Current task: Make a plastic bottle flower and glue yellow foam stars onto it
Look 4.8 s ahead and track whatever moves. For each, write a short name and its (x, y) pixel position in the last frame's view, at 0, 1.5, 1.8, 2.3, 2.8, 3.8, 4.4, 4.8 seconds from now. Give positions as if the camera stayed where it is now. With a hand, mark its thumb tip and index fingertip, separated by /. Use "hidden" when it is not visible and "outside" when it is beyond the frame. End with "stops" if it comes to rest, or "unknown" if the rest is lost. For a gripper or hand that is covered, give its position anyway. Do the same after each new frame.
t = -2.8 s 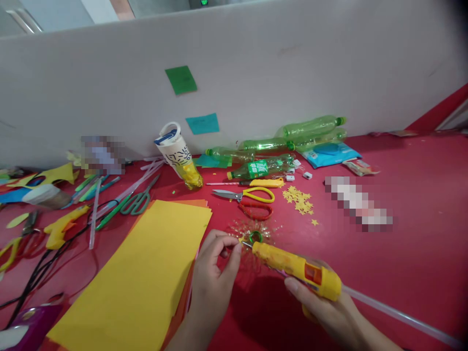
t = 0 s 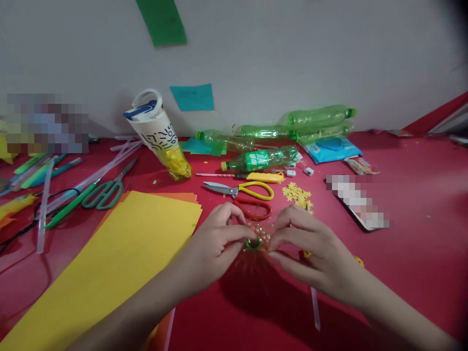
yellow foam star: hidden hidden (256, 254) (252, 242) (250, 252) (252, 242) stops
left hand: (243, 237)/(261, 243) (238, 237)/(255, 243) (243, 245)/(257, 243) (241, 247)/(255, 242) (247, 245)/(253, 248) stops
right hand: (274, 250)/(270, 255) (265, 253)/(266, 259) (265, 251)/(265, 257) (262, 240)/(262, 245) (261, 250)/(259, 256) (263, 237)/(263, 243) (262, 239)/(267, 239) (270, 234)/(271, 233)

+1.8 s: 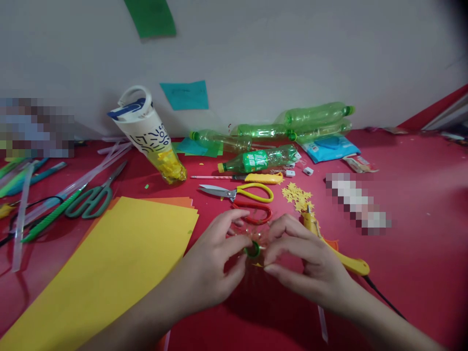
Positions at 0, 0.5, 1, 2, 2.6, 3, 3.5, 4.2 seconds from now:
green plastic bottle flower: (254, 251) (254, 247) (255, 247) (257, 244) (257, 245) (259, 247) (258, 252) (263, 263)
yellow foam star: (258, 265) (254, 252) (252, 262) (253, 251) (254, 250) (255, 250) (248, 246) (230, 243)
left hand: (244, 254)/(259, 252) (241, 256)/(257, 251) (248, 254)/(255, 257) (251, 254)/(257, 258) (250, 255)/(257, 259) (249, 254)/(259, 255) (245, 254)/(256, 245) (238, 244)/(252, 239)
right hand: (269, 262)/(269, 270) (265, 250)/(265, 256) (264, 261)/(263, 269) (265, 246)/(265, 252) (264, 247)/(270, 248) (273, 242)/(274, 242) (277, 252)/(264, 244) (290, 255)/(280, 243)

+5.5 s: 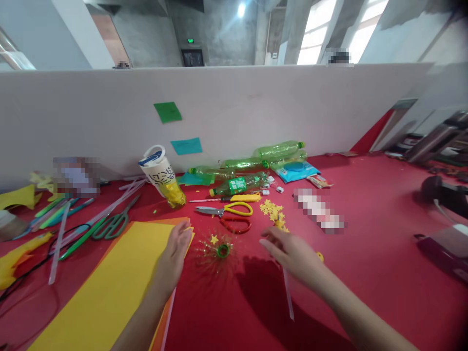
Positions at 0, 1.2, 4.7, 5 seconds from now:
yellow hot glue gun: (287, 234) (287, 234) (235, 275) (227, 269)
pile of yellow foam stars: (273, 212) (261, 219) (258, 241) (257, 254)
left hand: (188, 232)/(188, 224) (195, 246)/(192, 235) (260, 309)/(265, 295) (252, 306)/(256, 293)
right hand: (266, 239)/(264, 239) (270, 222)/(266, 219) (265, 254)/(255, 230) (257, 243)/(252, 222)

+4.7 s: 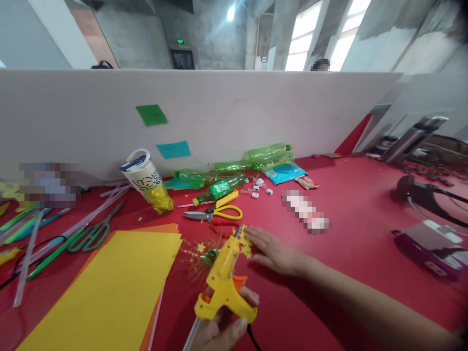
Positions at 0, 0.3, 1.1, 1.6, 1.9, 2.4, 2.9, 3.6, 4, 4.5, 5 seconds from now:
yellow hot glue gun: (222, 283) (213, 274) (204, 289) (195, 296) (195, 294) (192, 293) (191, 299) (267, 255) (275, 220) (275, 231) (271, 243)
green plastic bottle flower: (210, 256) (210, 256) (210, 256) (210, 256) (210, 258) (213, 240) stops
yellow foam star: hidden hidden hidden hidden hidden hidden hidden hidden hidden (231, 265) (231, 248)
pile of yellow foam stars: (245, 246) (244, 259) (241, 267) (241, 267) (241, 267) (241, 267) (237, 263) (229, 272) (236, 269) (230, 282) (230, 282)
left hand: (245, 317)/(251, 302) (237, 314)/(242, 301) (225, 334)/(233, 314) (216, 348)/(227, 328) (214, 343)/(227, 324) (211, 338)/(222, 320) (214, 341)/(223, 323) (262, 312)/(261, 290) (242, 325)/(245, 281) (233, 268)/(236, 269) (229, 248)/(231, 257)
right hand: (253, 258)/(244, 234) (245, 247)/(241, 225) (238, 233)/(233, 231) (241, 232)/(236, 235) (221, 236)/(220, 231) (249, 217)/(243, 227) (236, 281)/(229, 275) (256, 298)/(252, 281) (272, 232)/(267, 235) (274, 245)/(265, 247) (267, 259)/(257, 256)

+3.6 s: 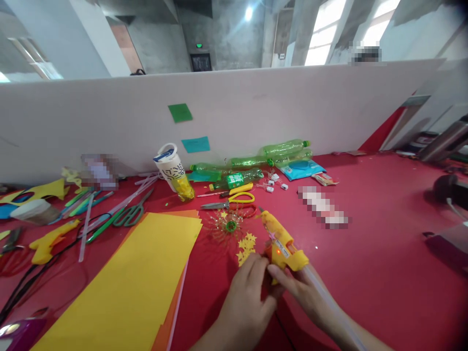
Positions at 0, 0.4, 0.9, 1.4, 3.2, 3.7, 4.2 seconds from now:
yellow hot glue gun: (282, 244) (294, 211) (292, 220) (289, 226) (264, 232) hidden hidden
yellow foam star: hidden hidden (248, 244) (248, 229) (221, 222) stops
pile of yellow foam stars: (246, 249) (251, 254) (244, 266) stops
left hand: (276, 285)/(276, 268) (256, 299)/(259, 263) (250, 246)/(252, 248) (247, 228)/(248, 236) (218, 222)/(220, 229) stops
right hand: (272, 270)/(267, 259) (287, 218)/(282, 221) (289, 230)/(280, 232) (282, 239)/(273, 238) (258, 246)/(259, 246) unknown

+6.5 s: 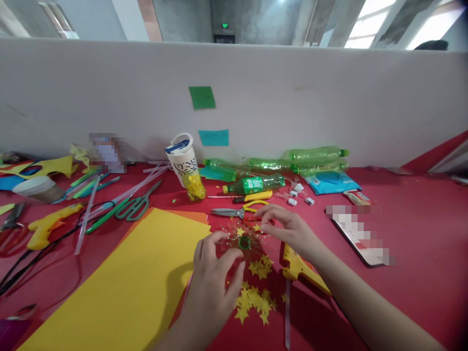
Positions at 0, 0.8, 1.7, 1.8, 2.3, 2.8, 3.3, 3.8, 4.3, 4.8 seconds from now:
left hand: (239, 264)/(245, 257) (245, 241)/(248, 236) (245, 245)/(253, 242) (246, 245)/(253, 243) (250, 243)/(253, 246) (247, 241)/(252, 246) (250, 238)/(251, 236) (250, 236)/(252, 241) (246, 237)/(251, 231) (240, 238)/(241, 244)
right hand: (261, 225)/(265, 230) (264, 238)/(265, 243) (262, 240)/(261, 244) (262, 240)/(261, 244) (260, 241)/(259, 244) (262, 243)/(257, 242) (263, 246)/(256, 240) (264, 244)/(259, 241) (261, 246)/(262, 249) (264, 241)/(261, 243)

